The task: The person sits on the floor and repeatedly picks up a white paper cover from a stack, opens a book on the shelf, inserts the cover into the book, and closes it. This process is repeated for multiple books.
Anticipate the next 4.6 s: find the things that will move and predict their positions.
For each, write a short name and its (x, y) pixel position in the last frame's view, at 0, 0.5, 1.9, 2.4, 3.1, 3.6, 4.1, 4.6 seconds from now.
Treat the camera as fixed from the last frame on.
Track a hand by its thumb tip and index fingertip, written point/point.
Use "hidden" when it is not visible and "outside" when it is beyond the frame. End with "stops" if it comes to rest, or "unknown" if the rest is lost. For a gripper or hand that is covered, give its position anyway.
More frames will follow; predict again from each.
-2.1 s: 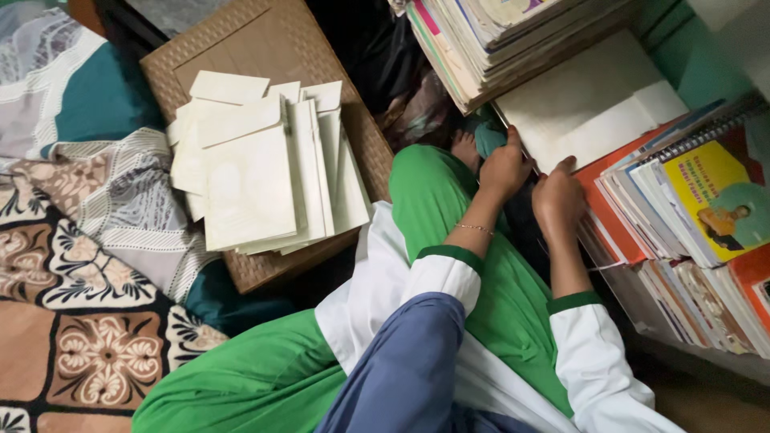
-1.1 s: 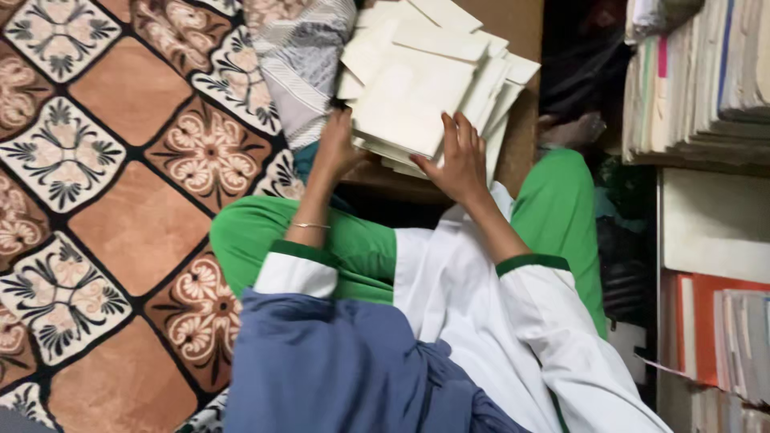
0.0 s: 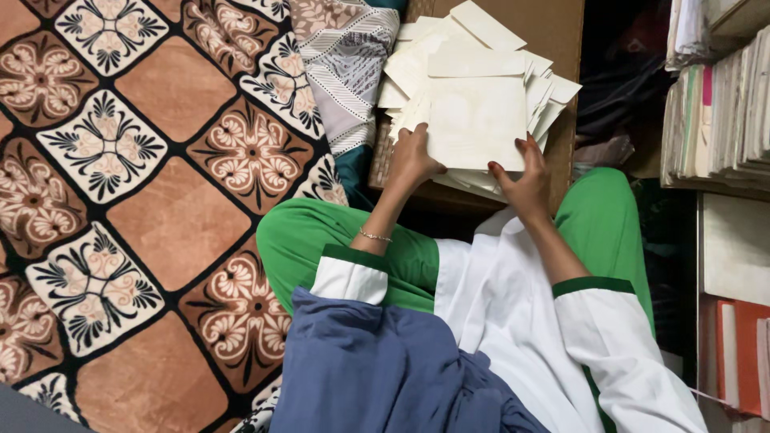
white paper envelope: (476, 111) (508, 126) outside outside outside outside outside outside
left hand: (442, 172)/(424, 131) (473, 188)/(449, 140) (748, 227)/(747, 182) (746, 249)/(722, 232) (732, 244)/(709, 224) (726, 246)/(718, 226) (719, 241)/(718, 217) (420, 169)/(420, 125)
right hand: (490, 166)/(523, 139) (523, 182)/(558, 152) (727, 269)/outside (744, 262)/outside (736, 263)/(757, 260) (731, 255)/(739, 253) (723, 244)/(744, 237) (498, 160)/(523, 127)

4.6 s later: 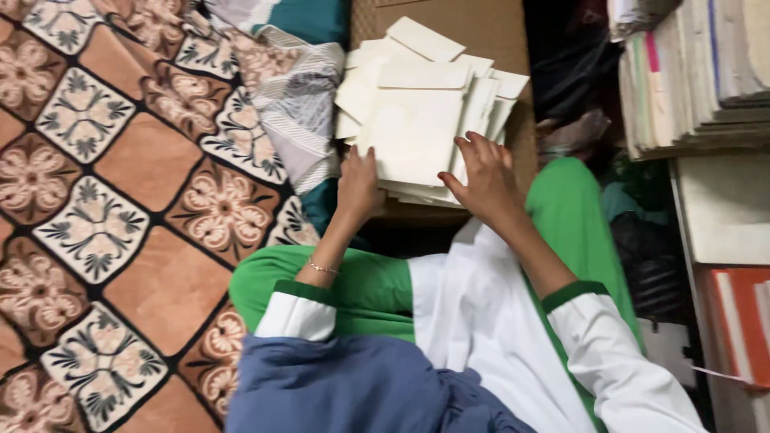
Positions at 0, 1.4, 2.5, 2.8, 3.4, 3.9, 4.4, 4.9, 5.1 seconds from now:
white paper envelope: (415, 126) (617, 168) outside (761, 194) (757, 195) (758, 193) (758, 192) (760, 193) (747, 192)
left hand: (378, 193)/(369, 151) (535, 227)/(532, 172) (725, 167)/outside (686, 208)/(722, 177) (663, 204)/(677, 190) (662, 213)/(679, 198) (647, 220)/(678, 194) (656, 217)/(678, 192) (659, 216)/(676, 191)
right hand: (441, 176)/(459, 140) (602, 278)/(656, 230) (703, 237)/(756, 210) (701, 240)/(735, 227) (697, 243)/(711, 236) (690, 243)/(709, 234) (695, 234)/(716, 228) (699, 229)/(717, 232) (699, 226)/(729, 223)

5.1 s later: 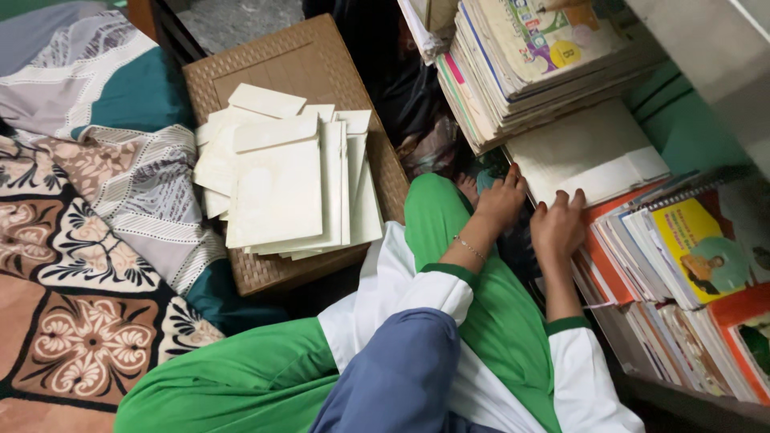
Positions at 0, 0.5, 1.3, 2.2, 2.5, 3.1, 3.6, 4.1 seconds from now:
white paper envelope: (277, 180) (277, 180) (277, 184) (260, 178) (245, 156) (287, 158) (371, 176) (389, 193)
left hand: (516, 202)/(520, 178) (414, 206)/(417, 199) (273, 246)/(244, 241) (241, 224)/(236, 210) (229, 212)/(222, 198) (251, 207)/(244, 190) (319, 222)/(311, 204) (350, 243)/(330, 212)
right hand: (542, 203)/(560, 195) (405, 187)/(415, 173) (321, 218)/(336, 207) (313, 164)/(332, 170) (262, 16)/(264, 22) (325, 157)/(321, 152) (414, 189)/(420, 174) (433, 203)/(438, 189)

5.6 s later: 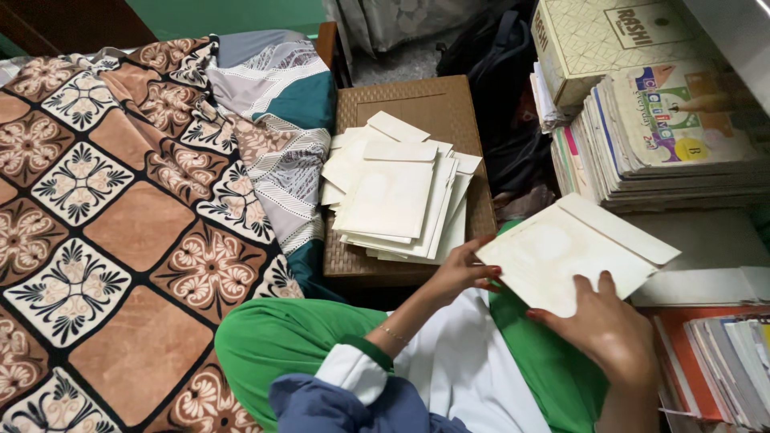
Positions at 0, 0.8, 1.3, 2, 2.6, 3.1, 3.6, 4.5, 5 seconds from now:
white paper envelope: (575, 255) (654, 248) (705, 249) (703, 251) (701, 247) (696, 245) (704, 242) (652, 258) (652, 258)
left hand: (497, 271)/(495, 236) (559, 244)/(563, 227) (629, 251)/(622, 231) (627, 286)/(623, 270) (623, 280)/(622, 260) (628, 278)/(629, 256) (627, 279)/(637, 254) (486, 228)/(487, 218) (380, 233)/(354, 213)
right hand: (532, 314)/(581, 283) (588, 299)/(645, 297) (620, 265)/(664, 278) (628, 289)/(650, 284) (633, 284)/(649, 286) (630, 279)/(648, 284) (639, 276)/(654, 281) (507, 232)/(522, 213) (399, 241)/(415, 212)

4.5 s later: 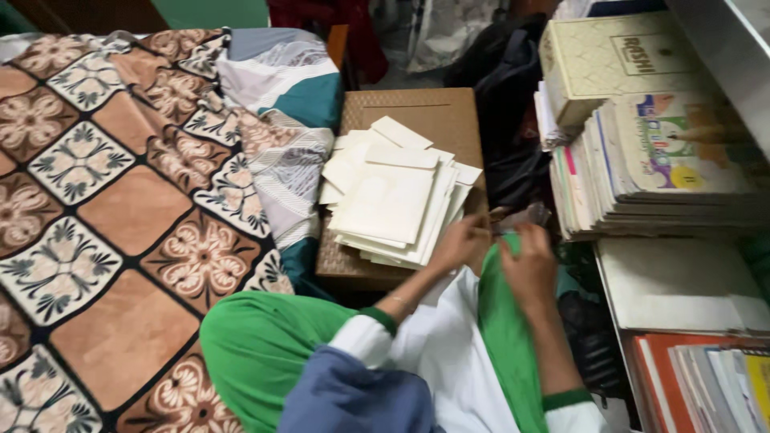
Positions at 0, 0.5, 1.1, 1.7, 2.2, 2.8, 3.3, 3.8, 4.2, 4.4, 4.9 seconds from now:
white paper envelope: (385, 196) (385, 196) (388, 191) (394, 194) (397, 170) (408, 167) (433, 167) (416, 191) (418, 177) (419, 175) (424, 180)
left hand: (481, 238)/(482, 229) (376, 236)/(352, 215) (381, 237)/(349, 215) (384, 240)/(347, 215) (380, 236)/(351, 213) (388, 232)/(363, 212) (390, 230)/(369, 212) (381, 227)/(356, 198) (382, 234)/(365, 213) stops
right hand: (501, 243)/(517, 226) (395, 245)/(412, 217) (402, 242)/(417, 217) (407, 242)/(427, 220) (417, 235)/(438, 197) (428, 230)/(443, 199) (431, 230)/(456, 207) (437, 223)/(452, 215) (437, 226)/(448, 220) (437, 225)/(447, 216) (438, 234)/(451, 212)

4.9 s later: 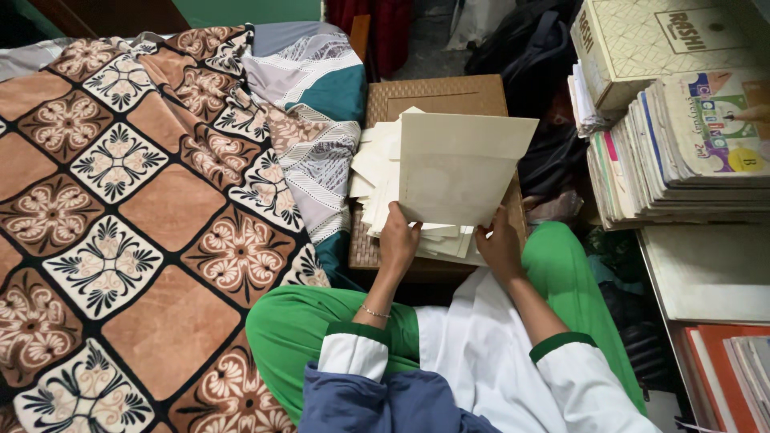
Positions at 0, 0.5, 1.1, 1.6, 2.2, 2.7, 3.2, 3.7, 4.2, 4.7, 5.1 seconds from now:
white paper envelope: (460, 171) (464, 167) (447, 162) (453, 165) (452, 169) (458, 166) (490, 153) (592, 201) (675, 246) (728, 277) (743, 260)
left hand: (419, 223)/(399, 206) (411, 224)/(402, 197) (415, 227)/(393, 204) (420, 229)/(396, 201) (420, 231)/(397, 203) (421, 230)/(400, 201) (429, 218)/(417, 193) (527, 230)/(518, 207) (614, 283)/(600, 254) (643, 289)/(634, 277) (653, 270)/(643, 266)
right hand: (478, 227)/(491, 205) (485, 227)/(500, 204) (483, 228)/(489, 205) (484, 228)/(489, 204) (483, 229)/(491, 204) (487, 228)/(493, 204) (507, 232)/(509, 218) (545, 259)/(560, 245) (628, 299)/(703, 287) (649, 310)/(666, 292) (676, 268)/(695, 257)

